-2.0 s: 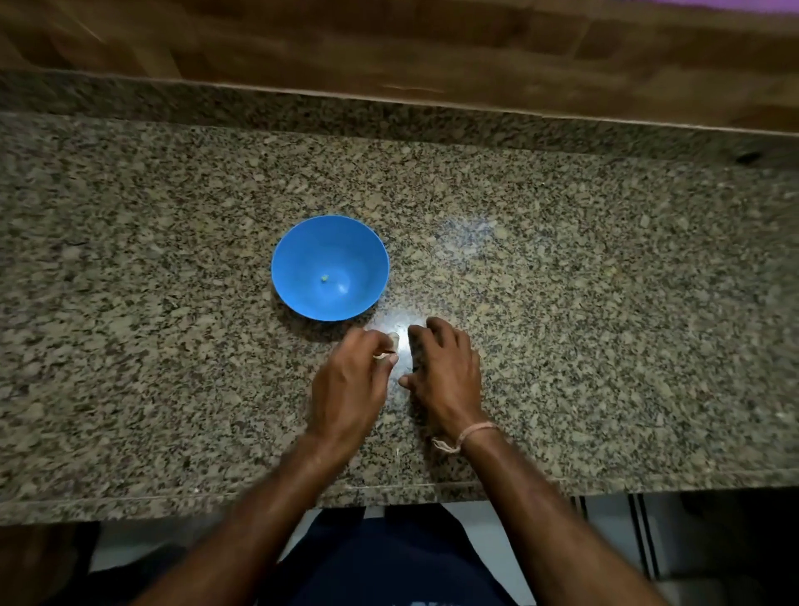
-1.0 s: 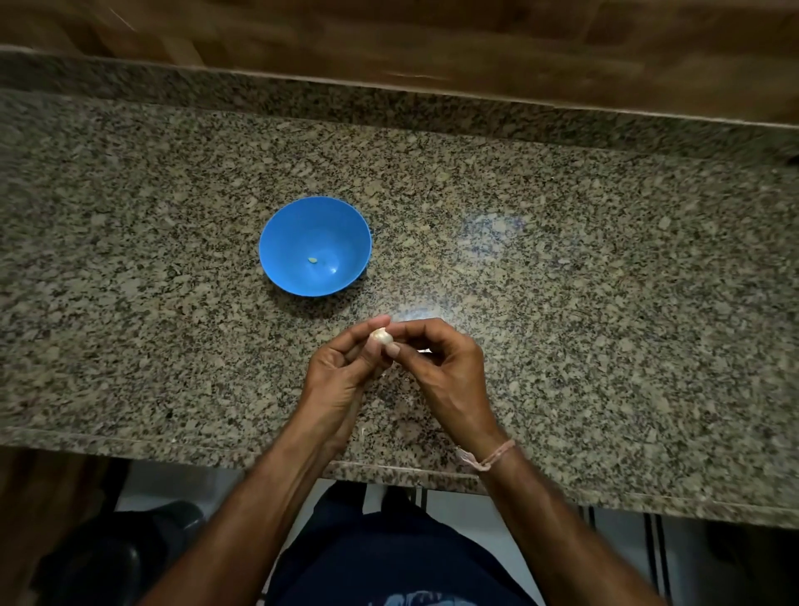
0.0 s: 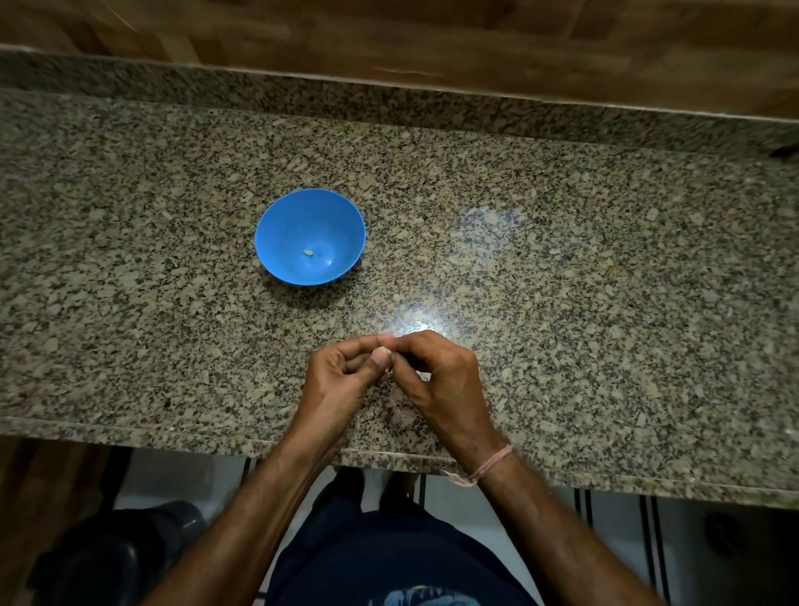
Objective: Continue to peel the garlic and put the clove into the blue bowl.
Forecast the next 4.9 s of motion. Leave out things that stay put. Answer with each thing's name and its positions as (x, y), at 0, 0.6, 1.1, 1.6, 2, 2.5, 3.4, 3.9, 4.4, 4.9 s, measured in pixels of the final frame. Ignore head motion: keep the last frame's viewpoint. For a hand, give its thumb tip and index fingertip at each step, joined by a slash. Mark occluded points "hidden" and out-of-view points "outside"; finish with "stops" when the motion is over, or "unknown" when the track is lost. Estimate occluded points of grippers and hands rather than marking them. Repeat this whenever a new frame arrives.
small garlic bulb: (385, 355) (371, 334) (366, 326) stops
curved garlic clove: hidden (405, 348) (399, 360) (400, 362) (399, 360) (389, 356) (392, 354) (415, 348) (400, 353) (402, 354)
left hand: (387, 357)/(392, 340) (372, 337)/(373, 314) (374, 374)/(364, 358) (375, 372)/(365, 356) (376, 373)/(367, 358) (388, 355)/(387, 355) (393, 355)/(396, 357) (394, 358)/(392, 367) (395, 350)/(392, 344) (397, 351)/(397, 345)
right hand: (390, 352)/(389, 343) (409, 348)/(407, 348) (401, 358)/(401, 358) (404, 360)/(404, 362) (407, 361)/(401, 365) (394, 362)/(395, 354) (397, 356)/(399, 351) (416, 352)/(413, 348) (405, 360)/(403, 358) (404, 358)/(407, 354)

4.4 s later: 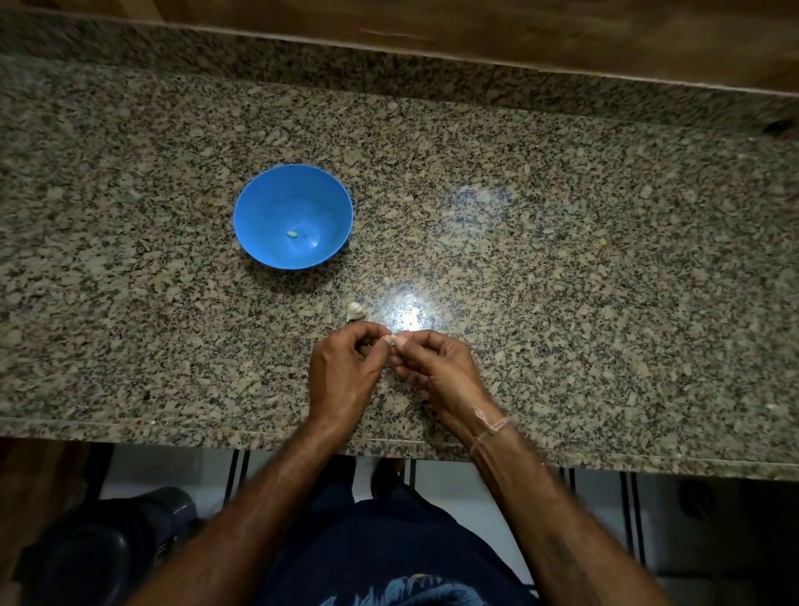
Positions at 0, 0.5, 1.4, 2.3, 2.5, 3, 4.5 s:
curved garlic clove: (392, 339) (394, 340) (395, 348) (404, 344) (408, 338) (391, 347) (386, 345)
left hand: (387, 336)/(383, 329) (389, 337)/(388, 331) (390, 346)/(391, 339) (388, 358)/(387, 362) (380, 357)/(380, 357) (387, 345)/(385, 346) (380, 339)/(386, 359)
right hand: (397, 346)/(395, 343) (397, 344)/(400, 339) (398, 349)/(400, 345) (402, 354)/(397, 347) (410, 347)/(405, 342) (395, 350)/(399, 342) (391, 338)/(396, 359)

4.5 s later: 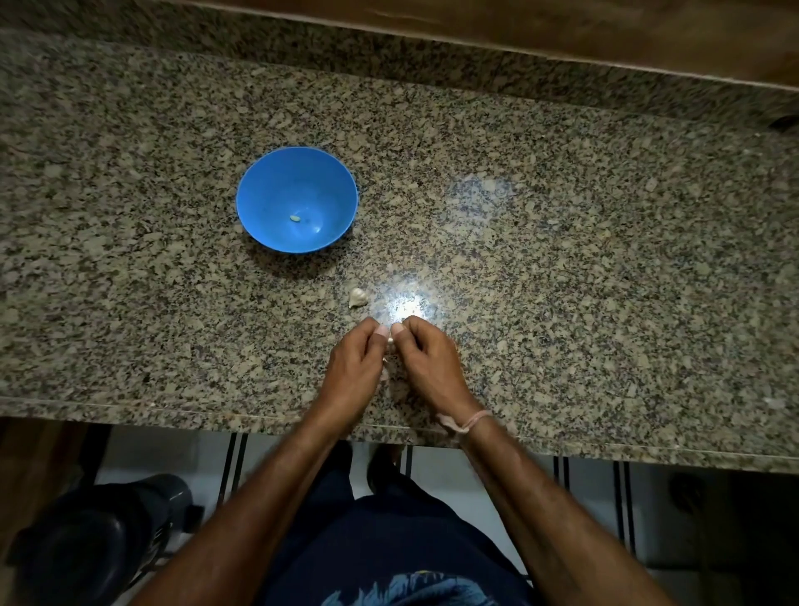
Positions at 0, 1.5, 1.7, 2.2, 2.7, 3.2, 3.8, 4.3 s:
left hand: (384, 325)/(389, 345) (384, 322)/(380, 341) (379, 323)/(392, 340) (378, 321)/(382, 342) (378, 317)/(379, 334) (388, 336)/(392, 330) (377, 336)/(383, 324) (387, 337)/(386, 329)
right hand: (394, 324)/(399, 346) (388, 334)/(388, 348) (393, 324)/(390, 348) (390, 329)/(386, 345) (392, 331)/(391, 340) (397, 329)/(406, 345) (402, 330)/(398, 334) (394, 337)/(391, 328)

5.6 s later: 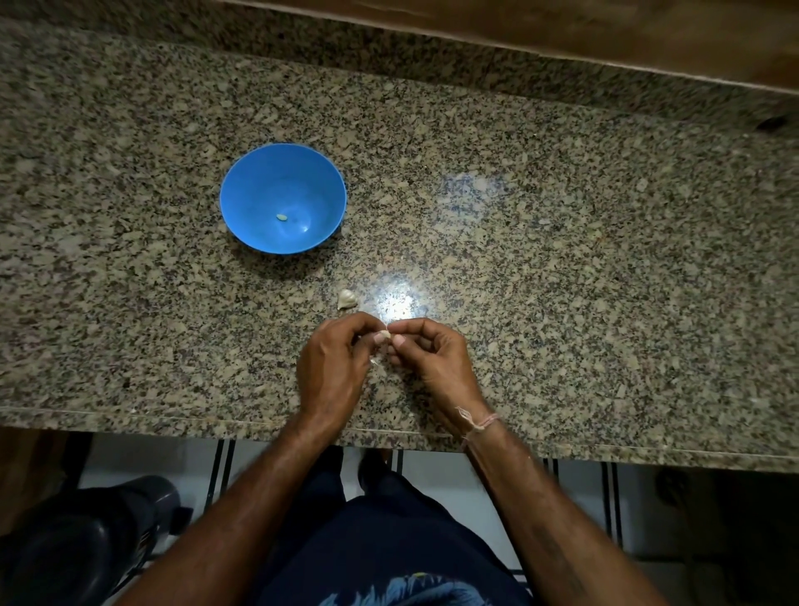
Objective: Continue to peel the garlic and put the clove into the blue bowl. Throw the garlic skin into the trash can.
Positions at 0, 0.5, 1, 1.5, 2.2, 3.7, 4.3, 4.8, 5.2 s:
curved garlic clove: (386, 335) (329, 322) (329, 322) (329, 322) (329, 322) hidden hidden hidden hidden
garlic skin scraps: hidden (395, 324) (395, 324) (379, 333) (371, 332) outside outside (64, 571) hidden
left hand: (379, 330)/(379, 325) (359, 373)/(345, 350) (375, 357)/(369, 354) (358, 352)/(356, 356) (357, 349)/(354, 356) outside outside (60, 590)/(78, 595) outside/(7, 590)
right hand: (396, 342)/(393, 332) (421, 417)/(415, 389) (397, 348)/(399, 327) (385, 349)/(378, 328) (376, 333)/(373, 329) outside outside (74, 566)/(71, 570) unknown

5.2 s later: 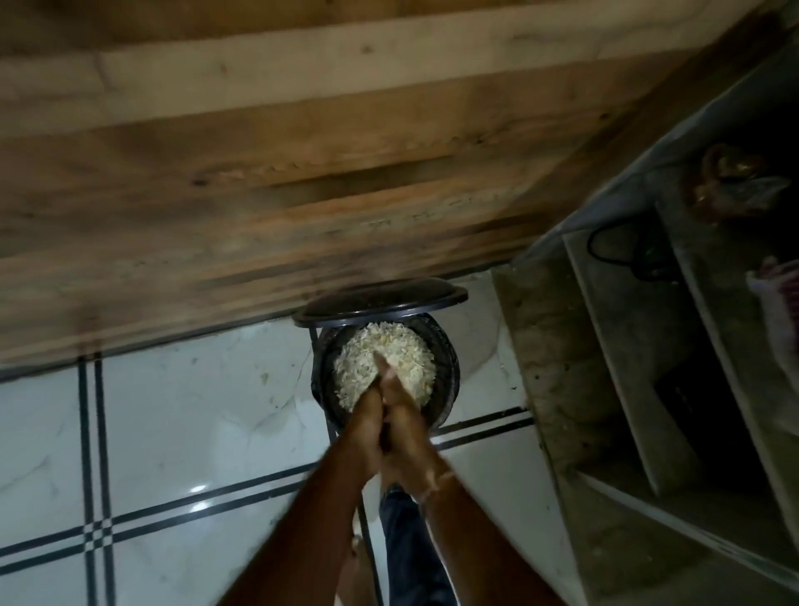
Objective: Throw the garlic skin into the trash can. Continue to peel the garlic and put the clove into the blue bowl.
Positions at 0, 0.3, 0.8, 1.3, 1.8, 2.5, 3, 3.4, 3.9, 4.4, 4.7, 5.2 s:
left hand: (398, 369)/(401, 373) (426, 441)/(395, 411) unknown

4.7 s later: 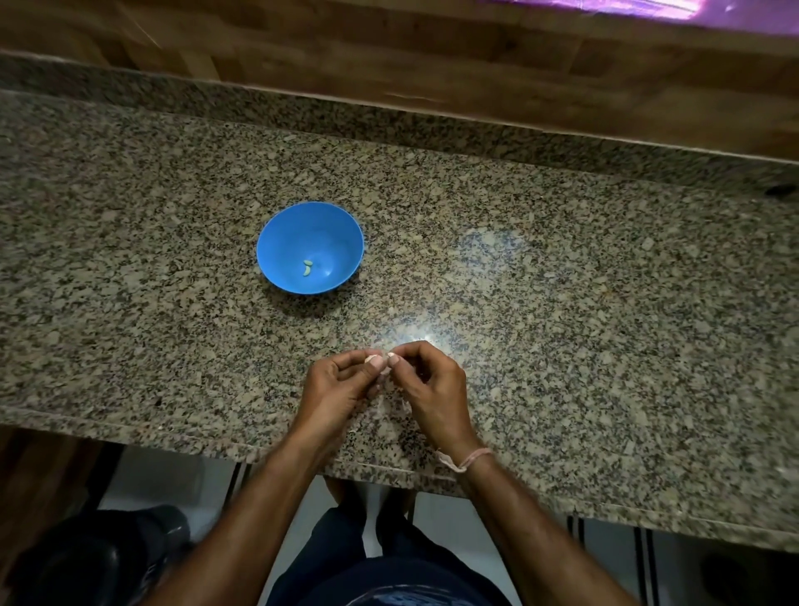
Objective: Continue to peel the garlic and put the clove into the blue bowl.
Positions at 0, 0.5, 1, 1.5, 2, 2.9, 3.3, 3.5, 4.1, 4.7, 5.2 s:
small garlic bulb: (372, 361) (348, 340) stops
unpeeled garlic clove: (391, 359) (383, 377) (382, 375) (366, 373) (362, 360) (368, 370) (370, 370) (371, 370) (381, 367) (368, 367) (368, 367)
left hand: (382, 361)/(381, 352) (355, 369)/(342, 353) (360, 382)/(349, 371) (359, 370)/(359, 373) (359, 360)/(361, 358) (364, 369)/(370, 377) (367, 367)/(371, 373) (365, 368)/(369, 373) (366, 369)/(368, 365) (362, 361)/(364, 359) (360, 364)/(358, 367)
right hand: (393, 358)/(393, 357) (387, 376)/(385, 376) (388, 377)/(383, 379) (367, 375)/(366, 376) (366, 362)/(366, 358) (376, 372)/(373, 368) (374, 373)/(375, 368) (375, 371)/(374, 368) (382, 374)/(382, 368) (371, 367)/(373, 361) (372, 371)/(371, 365)

